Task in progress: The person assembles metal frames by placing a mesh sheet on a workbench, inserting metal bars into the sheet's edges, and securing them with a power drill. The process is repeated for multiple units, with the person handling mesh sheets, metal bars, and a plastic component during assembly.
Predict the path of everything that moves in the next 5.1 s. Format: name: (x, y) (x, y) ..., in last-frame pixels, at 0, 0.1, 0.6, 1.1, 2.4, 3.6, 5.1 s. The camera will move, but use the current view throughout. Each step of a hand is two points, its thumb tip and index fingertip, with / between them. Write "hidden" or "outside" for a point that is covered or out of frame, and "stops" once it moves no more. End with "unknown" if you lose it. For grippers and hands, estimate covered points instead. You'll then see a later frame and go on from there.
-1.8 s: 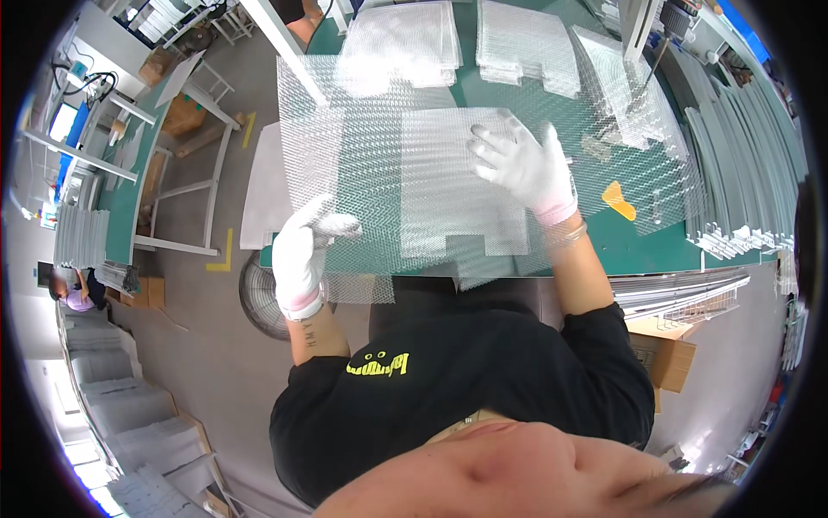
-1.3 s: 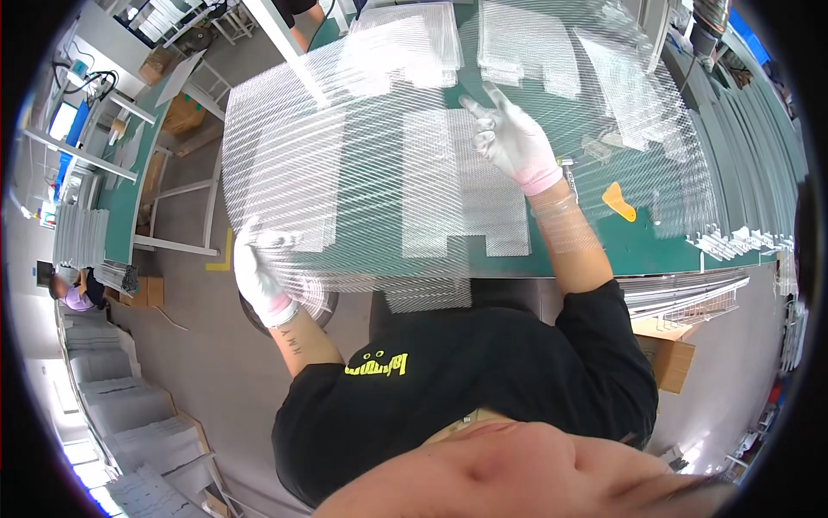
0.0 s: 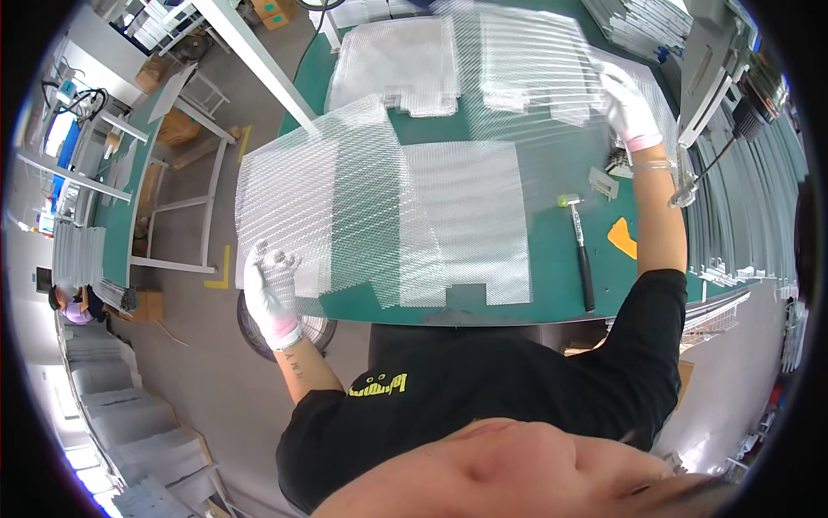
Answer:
notched metal mesh sheet: (339, 207) (343, 208) (318, 221) (358, 210) (464, 220) stops
notched metal mesh sheet: (530, 84) (506, 70) (564, 76) (600, 86) (585, 121) stops
left hand: (247, 269)/(256, 243) (249, 267)/(258, 241) (237, 284)/(242, 257) (269, 263)/(280, 237) (426, 257)/(409, 225) (376, 221)/(376, 199) (385, 104)/(387, 105)
right hand: (608, 77)/(597, 63) (600, 65)/(587, 49) (626, 63)/(616, 53) (591, 51)/(599, 36) (508, 253)/(526, 221) (456, 45)/(447, 39) (476, 58)/(468, 36)

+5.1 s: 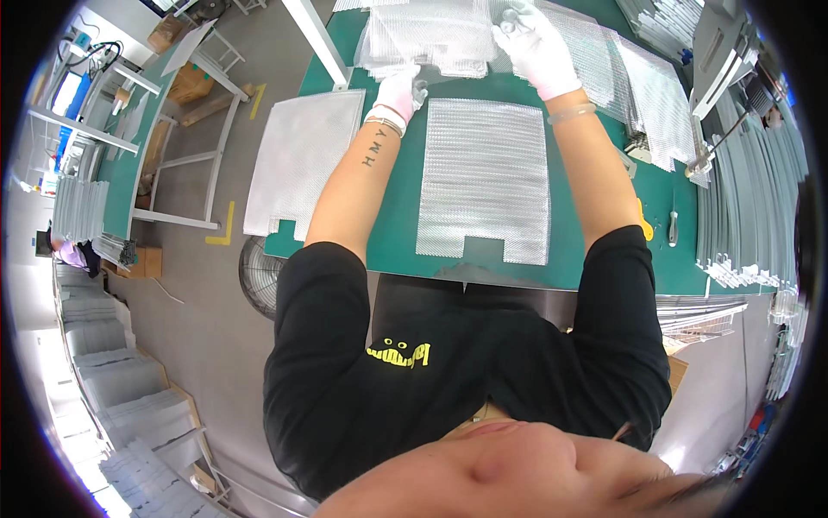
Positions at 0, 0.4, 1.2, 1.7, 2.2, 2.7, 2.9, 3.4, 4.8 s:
fine metal mesh sheet: (430, 28) (423, 25) (497, 186) (492, 187) (491, 186) (488, 179) (487, 180) (486, 179) (499, 178)
left hand: (415, 64)/(415, 66) (368, 50)/(360, 44) (403, 175)/(384, 133) (430, 148)/(421, 120) (437, 150)/(431, 123) (438, 138)/(431, 113) (438, 138)/(432, 114) (440, 142)/(435, 118) (465, 188)/(456, 147)
right hand: (512, 26)/(505, 6) (580, 65)/(570, 47) (565, 265)/(580, 209) (553, 267)/(551, 233) (542, 253)/(549, 224) (536, 238)/(546, 210) (538, 237)/(547, 208) (532, 237)/(541, 212) (668, 136)/(683, 141)

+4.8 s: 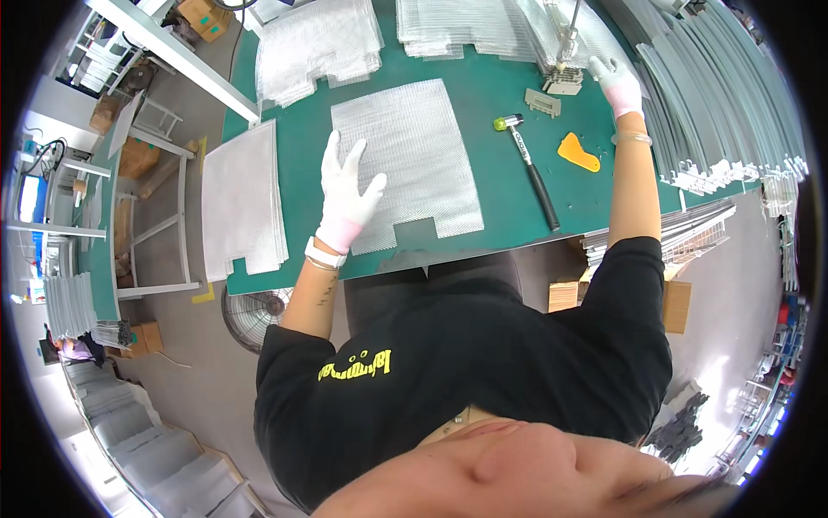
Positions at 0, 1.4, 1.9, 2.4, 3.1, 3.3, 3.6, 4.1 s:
coarse metal mesh sheet: (578, 36) (377, 145) (386, 169) (387, 165) (390, 163) (390, 163) (392, 161) (402, 161)
left hand: (383, 179)/(361, 143) (370, 235)/(327, 198) (366, 229)/(345, 196) (366, 225)/(344, 193) (372, 222)/(349, 192) (373, 224)/(351, 194) (372, 226)/(352, 196) (371, 223)/(354, 189)
right hand: (589, 61)/(609, 62) (481, 206)/(501, 154) (470, 206)/(476, 168) (470, 204)/(477, 168) (465, 203)/(471, 169) (464, 205)/(470, 171) (465, 206)/(470, 174) (540, 106)/(545, 89)

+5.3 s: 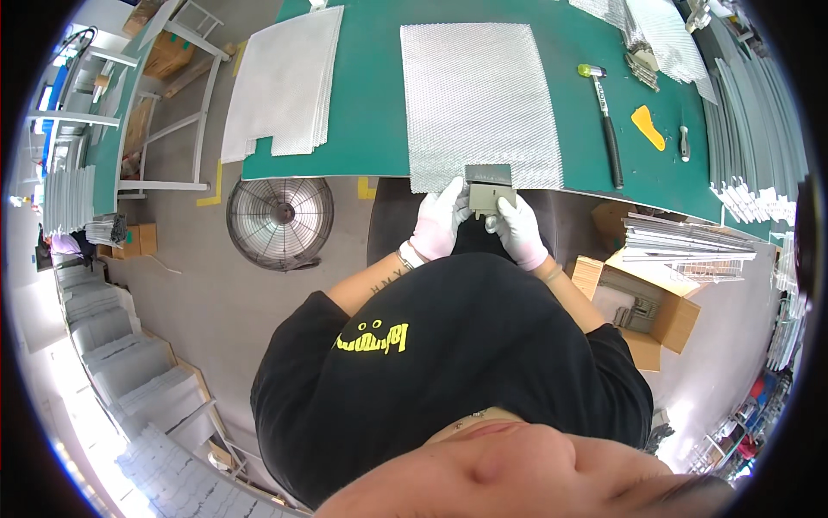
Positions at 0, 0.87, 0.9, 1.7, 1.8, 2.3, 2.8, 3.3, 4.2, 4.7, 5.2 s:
coarse metal mesh sheet: (479, 104) (479, 110) (479, 109) (478, 111) (478, 110) (475, 111) (478, 104) (484, 131) (487, 134) (485, 136) (505, 92)
gray plastic latch component: (490, 199) (490, 211) (487, 215) (486, 202) (484, 201) (480, 204) (483, 198) (530, 210) (526, 221) (523, 222) (507, 173)
left hand: (454, 179)/(467, 182) (453, 187)/(469, 191) (452, 188)/(468, 192) (454, 192)/(467, 196) (464, 197)/(473, 201) (466, 199)/(477, 205) (490, 175)/(506, 148) (522, 191)/(534, 152) (518, 203)/(532, 167) (515, 203)/(533, 170) (511, 184)/(536, 157)
right hand: (502, 197)/(490, 193) (494, 211)/(490, 209) (489, 216)/(487, 215) (491, 204)/(484, 207) (490, 202)/(484, 207) (515, 195)/(507, 201) (492, 196)/(472, 202) (537, 201)/(524, 199) (530, 205)/(521, 204) (536, 200)/(524, 198) (585, 253)/(578, 246)

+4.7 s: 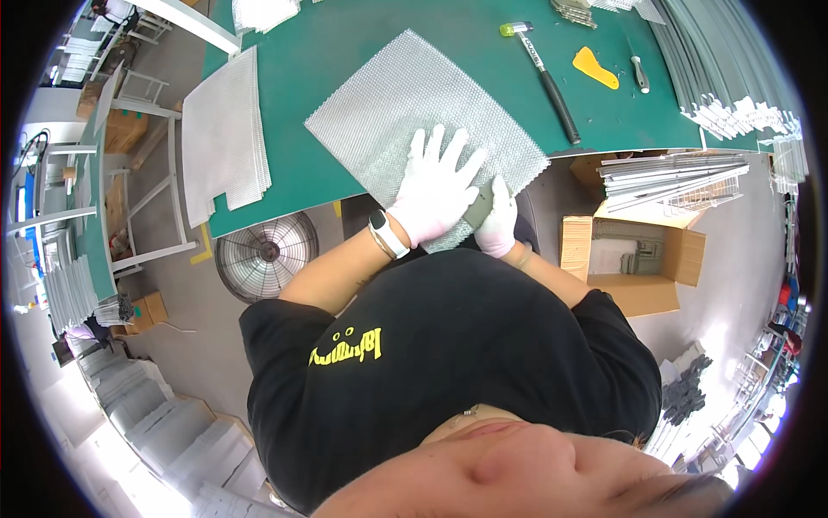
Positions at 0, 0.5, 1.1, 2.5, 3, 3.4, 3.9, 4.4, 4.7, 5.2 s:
coarse metal mesh sheet: (422, 129) (427, 80) (410, 51) (410, 51) (402, 91) (404, 50) (404, 39) (397, 38) (404, 36) (410, 44)
gray plastic latch component: (480, 207) (448, 163) (406, 110) (406, 110) (382, 161) (398, 107) (408, 97) (400, 92) (405, 90) (419, 99)
bent metal frame bar: hidden hidden hidden (508, 184) (472, 192) (517, 185) (516, 192) (510, 193) (509, 194) (518, 178)
left hand: (471, 188)/(480, 149) (458, 172)/(476, 137) (431, 172)/(444, 140) (354, 155)/(320, 125) (437, 176)/(457, 170) (470, 110)/(482, 108) (486, 94)/(493, 90) (486, 93)/(491, 84) (483, 86)/(494, 85) (444, 153)/(458, 137)
right hand: (495, 177)/(483, 179) (566, 215)/(558, 209) (623, 200)/(624, 206) (505, 29)/(496, 37) (466, 125)/(457, 109) (514, 121)/(505, 97) (509, 132)/(498, 105) (501, 132)/(496, 106) (498, 133)/(491, 107) (481, 86)/(480, 87)

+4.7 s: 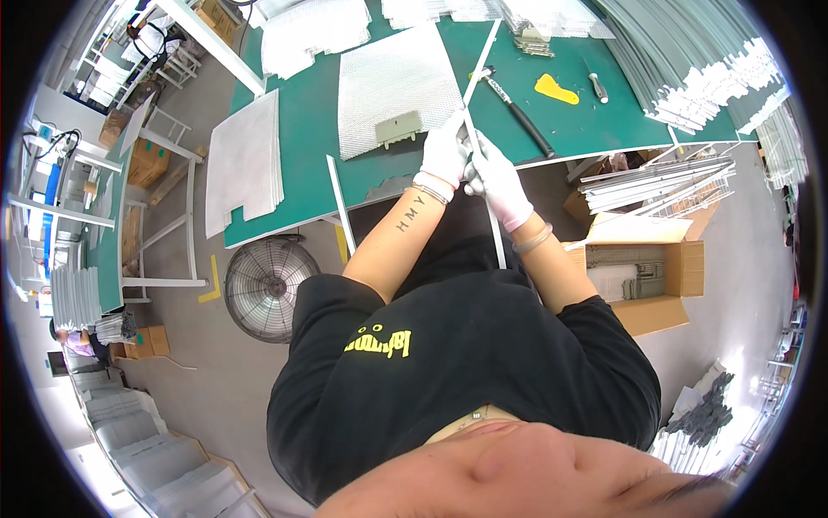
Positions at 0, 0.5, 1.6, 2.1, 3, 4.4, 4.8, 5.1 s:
coarse metal mesh sheet: (399, 85) (403, 92) (389, 44) (385, 60) (408, 69) outside (373, 12) (385, 45)
gray plastic latch component: (399, 127) (410, 134) (410, 122) (409, 147) (426, 155) (396, 84) (391, 108) (400, 129)
bent metal frame bar: (490, 207) (499, 195) (507, 188) (502, 198) (516, 202) (486, 100) (487, 86) (484, 106)
left hand: (460, 117)/(470, 117) (427, 166)/(439, 155) (312, 146)/(290, 121) (301, 186)/(287, 158) (310, 191)/(305, 177) (321, 108)/(317, 93) (289, 102)/(286, 75) (318, 113)/(315, 97)
right hand: (474, 152)/(469, 135) (458, 117)/(459, 119) (490, 108)/(480, 98) (492, 128)/(483, 109) (510, 140)/(528, 149) (476, 71)/(478, 61) (471, 47)/(468, 32) (471, 69)/(469, 58)

